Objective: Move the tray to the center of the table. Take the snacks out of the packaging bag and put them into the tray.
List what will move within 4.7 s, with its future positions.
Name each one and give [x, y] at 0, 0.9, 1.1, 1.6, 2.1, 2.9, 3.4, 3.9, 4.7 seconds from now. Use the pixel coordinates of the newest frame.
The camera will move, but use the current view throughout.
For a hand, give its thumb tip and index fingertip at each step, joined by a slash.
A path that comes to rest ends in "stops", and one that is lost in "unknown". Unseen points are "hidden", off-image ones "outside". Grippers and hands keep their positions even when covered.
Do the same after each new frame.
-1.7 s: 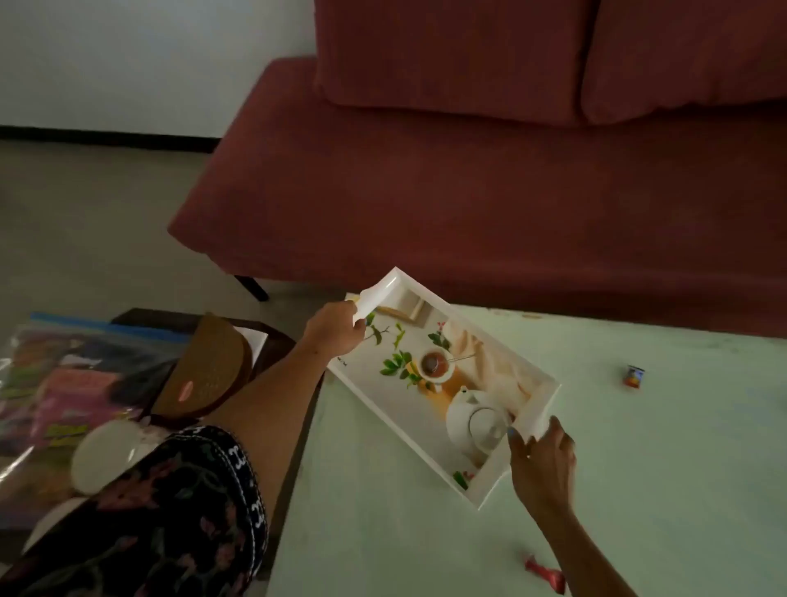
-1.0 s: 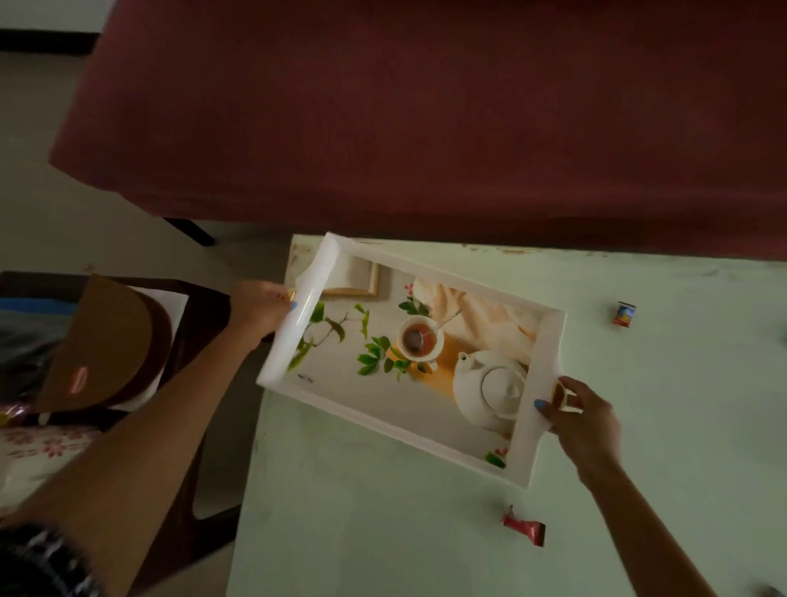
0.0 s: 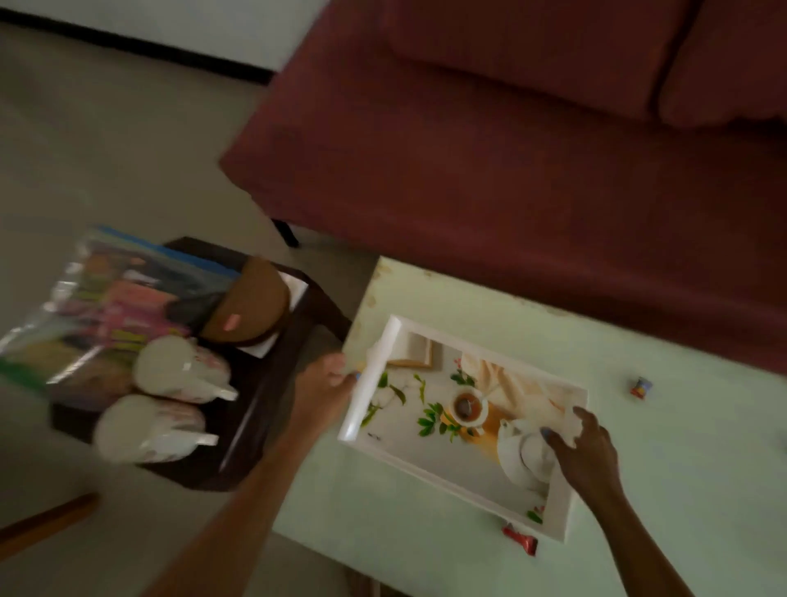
white printed serving tray: [462, 427] [473, 399] stops
clear zip bag with blue seal: [117, 318] [95, 311] [113, 321] [47, 254] [261, 255] [480, 479] [504, 498] [500, 509] [506, 590]
pink and purple snack packet: hidden [65, 265] [97, 273] outside hidden hidden hidden [533, 491] [529, 492]
black and orange snack packet: [166, 302] [129, 294] [154, 298] [92, 240] hidden hidden hidden [471, 459] [493, 548]
pink and green snack packet: [123, 326] [123, 340] [147, 346] [64, 304] hidden hidden hidden [457, 560] outside
green snack packet: [43, 359] [5, 353] [39, 354] outside hidden hidden hidden hidden hidden
left hand: [354, 379]/[342, 366] [79, 374]/[64, 403] [93, 374]/[96, 392] [18, 329]/outside [218, 167]/[224, 276] [516, 465]/[483, 451] [499, 483]/[476, 502] [382, 457]/[411, 421] [454, 527]/[477, 453]
right hand: [536, 426]/[567, 407] [161, 259]/[180, 240] [190, 262]/[199, 234] [120, 196]/[134, 198] [231, 250]/[246, 261] [493, 438]/[488, 454] [533, 473]/[534, 473] [653, 490]/[661, 479] [543, 483]/[554, 483]

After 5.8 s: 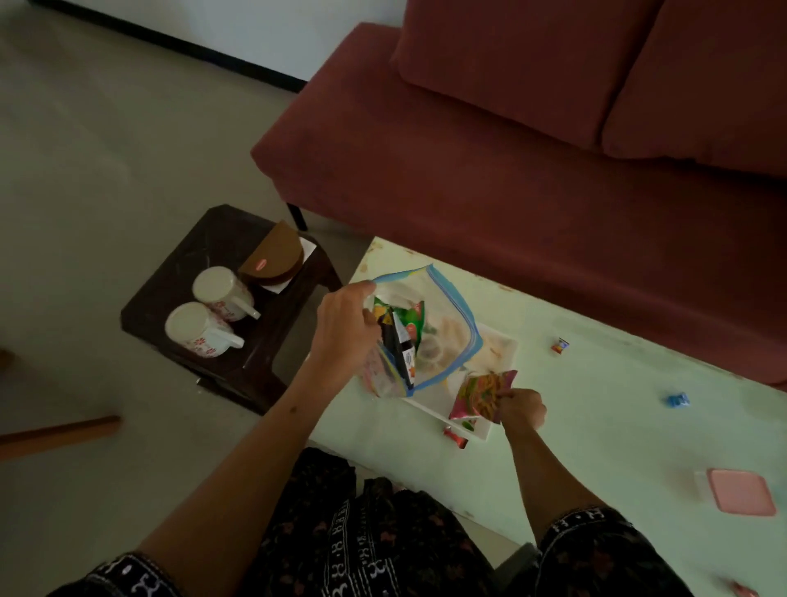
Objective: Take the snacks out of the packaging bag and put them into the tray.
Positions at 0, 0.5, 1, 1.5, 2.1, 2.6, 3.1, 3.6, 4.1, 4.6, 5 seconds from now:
clear zip bag with blue seal: [421, 332] [422, 369] [419, 374] [412, 319] [424, 334] [440, 346] [434, 388] [428, 400] [406, 391] [400, 367] [402, 358]
pink and purple snack packet: [482, 396] [497, 411] stops
black and orange snack packet: [397, 347] [398, 376] [415, 352] [543, 296] [508, 358] stops
pink and green snack packet: [376, 373] hidden hidden hidden [390, 347] hidden hidden hidden [419, 346] [524, 308] [475, 381]
green snack packet: [403, 320] [404, 356] [397, 337] [390, 319] [407, 327] [421, 338] [414, 358] [417, 366] [396, 381] [381, 362] [381, 359]
left hand: [362, 313]/[370, 282] [374, 339]/[382, 308] [377, 336]/[386, 307] [356, 304]/[360, 276] [369, 316]/[374, 290] [388, 321]/[399, 293] [394, 343]/[407, 309] [393, 352]/[402, 317] [382, 342]/[388, 319] [353, 337]/[358, 313] [351, 337]/[355, 308]
right hand: [498, 401]/[499, 397] [503, 317]/[493, 332] [408, 361]/[424, 365] [581, 297]/[580, 307] [530, 365]/[531, 367] [506, 315]/[498, 315] [397, 375]/[412, 396] [398, 389]/[399, 398] [436, 327]/[446, 341] [556, 310]/[554, 309] [486, 375]/[483, 370]

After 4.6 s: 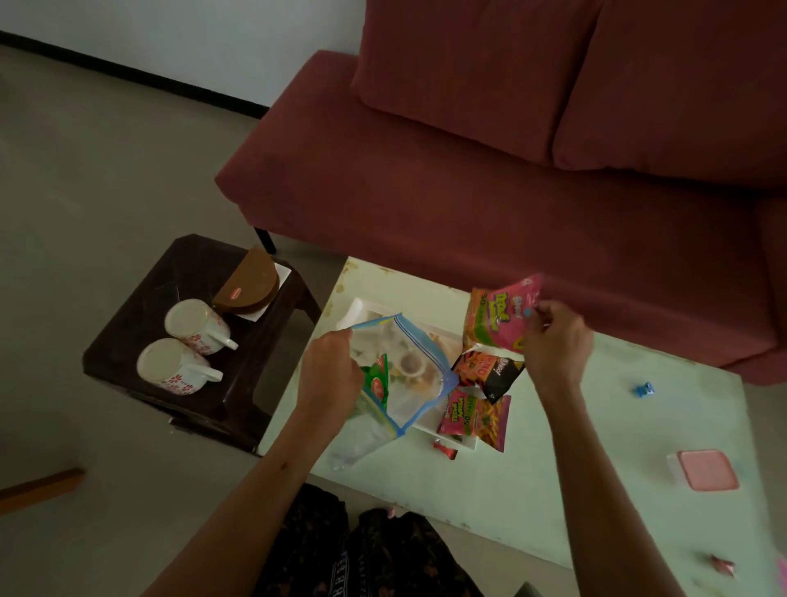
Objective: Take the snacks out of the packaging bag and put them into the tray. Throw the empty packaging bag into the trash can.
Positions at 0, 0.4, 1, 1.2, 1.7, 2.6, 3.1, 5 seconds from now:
clear zip bag with blue seal: [393, 384] [394, 375] [401, 384] [406, 384] [420, 396] [386, 372] [386, 363] [365, 410]
pink and green snack packet: [502, 316] [463, 394] [460, 407] stops
green snack packet: [375, 382] [374, 382] [384, 388] [389, 386] [393, 388] [473, 294] [452, 339] [457, 362]
left hand: [346, 360]/[348, 336] [343, 360]/[344, 332] [356, 363]/[357, 334] [366, 361]/[367, 332] [377, 368]/[379, 339] [340, 364]/[337, 337] [336, 362]/[336, 336] [345, 385]/[366, 394]
right hand: [529, 315]/[527, 314] [471, 384]/[468, 380] [483, 347]/[478, 346] [417, 356]/[419, 367] [400, 406]/[408, 396] [499, 289]/[483, 281] [462, 337]/[458, 332] [368, 408]/[360, 413]

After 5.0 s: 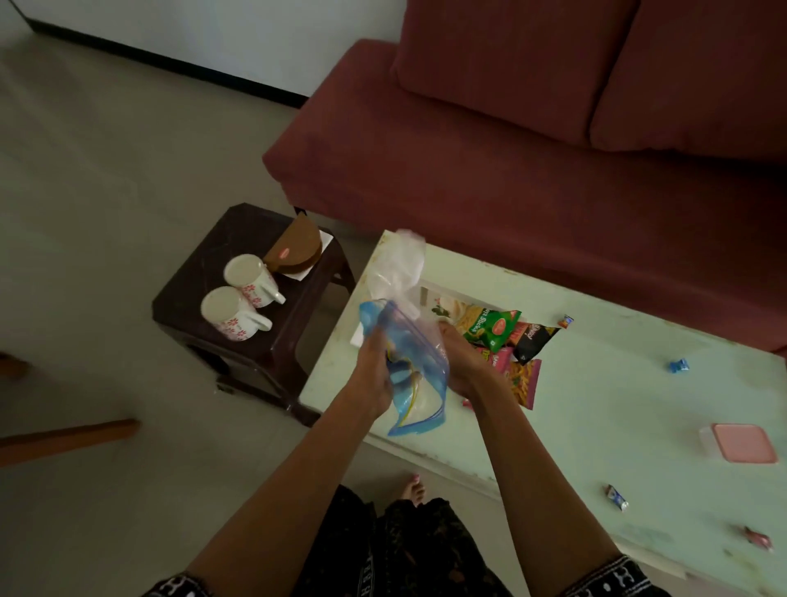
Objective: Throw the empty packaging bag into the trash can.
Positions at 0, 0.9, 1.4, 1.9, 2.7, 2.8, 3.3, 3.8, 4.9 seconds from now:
clear zip bag with blue seal: [406, 338] [437, 565] outside outside outside outside outside outside hidden
right hand: [407, 339]/[401, 339] [422, 545]/[450, 500] outside outside outside outside outside outside outside

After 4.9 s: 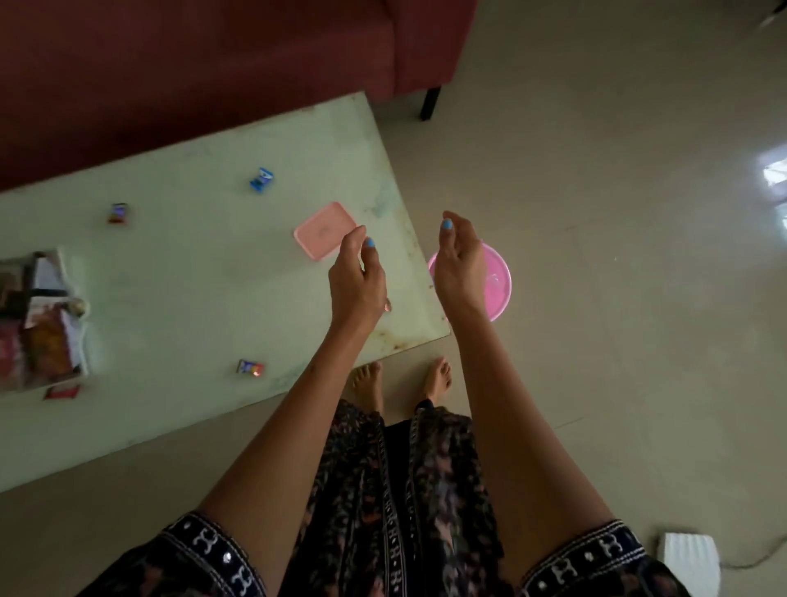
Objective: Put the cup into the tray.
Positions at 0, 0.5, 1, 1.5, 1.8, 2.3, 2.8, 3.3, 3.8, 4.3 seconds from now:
left hand: [367, 240]/[366, 226] [126, 351]/[126, 317] outside outside outside outside outside outside outside outside
right hand: [448, 220]/[445, 214] [243, 283]/[242, 266] outside outside outside outside outside outside outside outside

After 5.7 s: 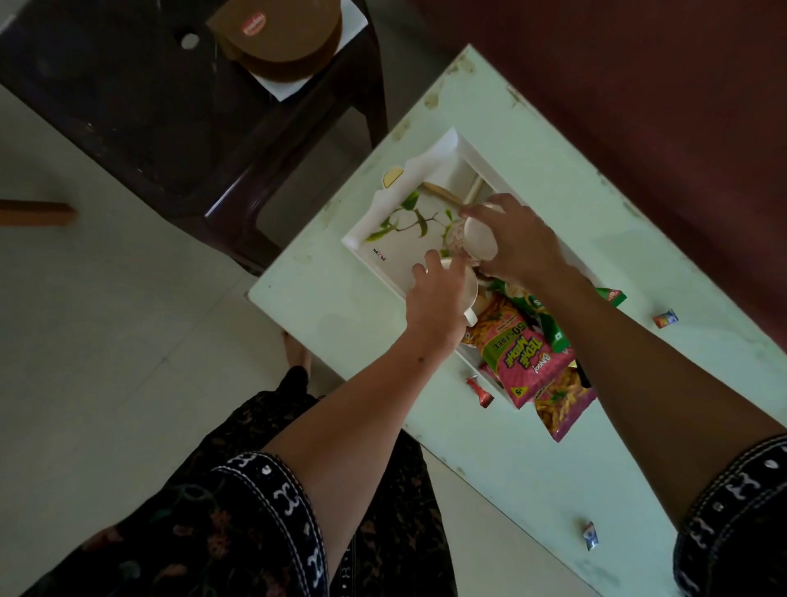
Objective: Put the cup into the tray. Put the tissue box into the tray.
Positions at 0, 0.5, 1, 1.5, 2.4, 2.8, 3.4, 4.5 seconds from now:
brown semicircular tissue holder: [280, 31] [280, 31] [280, 31] [277, 0] outside [375, 100] [418, 199] [399, 172]
left hand: [454, 318]/[458, 256] [445, 314]/[419, 247] [265, 160]/[219, 105] [217, 49]/[195, 4] outside [354, 112]/[369, 106] [399, 215]/[405, 211] [256, 19]/outside
right hand: [479, 270]/[467, 209] [486, 273]/[493, 203] [355, 174]/[385, 116] [268, 32]/[318, 42] outside [379, 114]/[391, 128] [413, 240]/[420, 234] [304, 54]/[333, 72]

